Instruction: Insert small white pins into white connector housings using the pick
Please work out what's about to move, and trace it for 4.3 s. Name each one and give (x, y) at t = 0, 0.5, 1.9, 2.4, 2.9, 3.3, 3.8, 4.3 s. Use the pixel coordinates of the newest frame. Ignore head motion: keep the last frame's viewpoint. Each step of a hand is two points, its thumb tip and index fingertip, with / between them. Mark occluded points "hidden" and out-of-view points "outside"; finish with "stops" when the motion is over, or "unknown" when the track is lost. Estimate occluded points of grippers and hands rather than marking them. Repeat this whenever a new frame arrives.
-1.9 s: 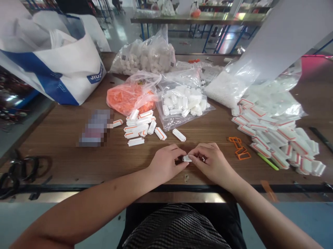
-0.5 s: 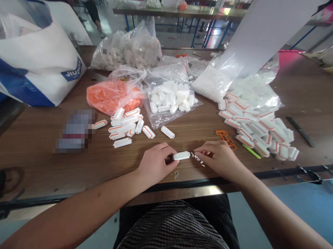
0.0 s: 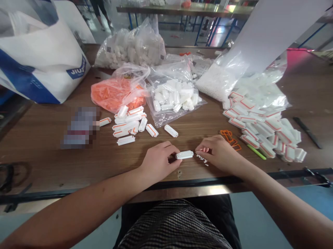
right hand: (197, 150)/(197, 154) (181, 152)/(183, 159) (199, 151)/(202, 158) (199, 151)/(199, 154) (185, 153)/(183, 157) (184, 153)/(183, 157) (185, 159)/(181, 159) (203, 151)/(203, 154)

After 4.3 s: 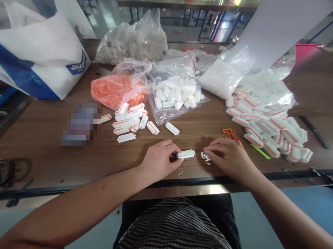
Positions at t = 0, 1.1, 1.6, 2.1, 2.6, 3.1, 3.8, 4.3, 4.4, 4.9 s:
right hand: (205, 149)/(204, 153) (203, 150)/(204, 155) (184, 153)/(185, 158) (186, 157)/(184, 160) (203, 149)/(202, 151) (201, 150)/(203, 157) (185, 152)/(187, 157) (185, 154)/(186, 159) (185, 154)/(186, 160) (189, 158)/(182, 157)

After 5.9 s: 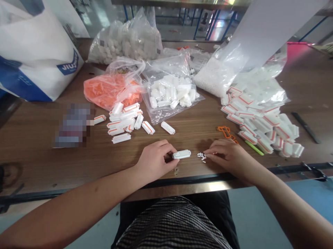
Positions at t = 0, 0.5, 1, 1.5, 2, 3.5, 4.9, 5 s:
right hand: (207, 153)/(204, 156) (204, 152)/(206, 157) (181, 152)/(182, 157) (185, 155)/(180, 158) (206, 152)/(205, 155) (188, 152)/(189, 158) (212, 155)/(209, 158) (211, 156)/(210, 160)

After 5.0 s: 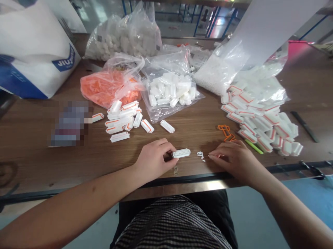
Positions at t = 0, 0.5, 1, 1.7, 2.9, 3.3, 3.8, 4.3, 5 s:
right hand: (210, 155)/(210, 159) (211, 154)/(209, 156) (191, 150)/(191, 155) (185, 153)/(182, 157) (210, 148)/(207, 150) (211, 149)/(210, 154) (187, 151)/(188, 156) (186, 149)/(187, 157) (186, 154)/(184, 157)

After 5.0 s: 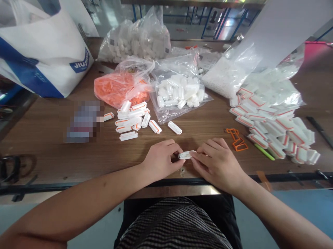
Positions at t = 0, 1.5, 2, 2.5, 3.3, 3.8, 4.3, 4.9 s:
small white pin: hidden hidden hidden hidden hidden hidden (211, 152) (197, 152)
right hand: (193, 156)/(191, 158) (211, 151)/(209, 156) (209, 152)/(209, 157) (192, 152)/(193, 159) (196, 156)/(192, 159) (208, 154)/(209, 158) (214, 149)/(210, 152) (202, 149)/(201, 155)

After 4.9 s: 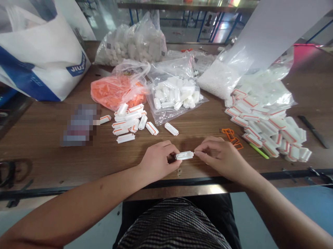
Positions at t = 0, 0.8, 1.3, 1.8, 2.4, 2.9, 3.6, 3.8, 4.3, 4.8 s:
right hand: (198, 150)/(198, 155) (191, 154)/(190, 159) (206, 149)/(203, 152) (209, 149)/(211, 156) (205, 150)/(206, 156) (189, 154)/(190, 160) (196, 154)/(192, 156) (210, 150)/(207, 153) (212, 152)/(209, 155) (211, 152)/(209, 155)

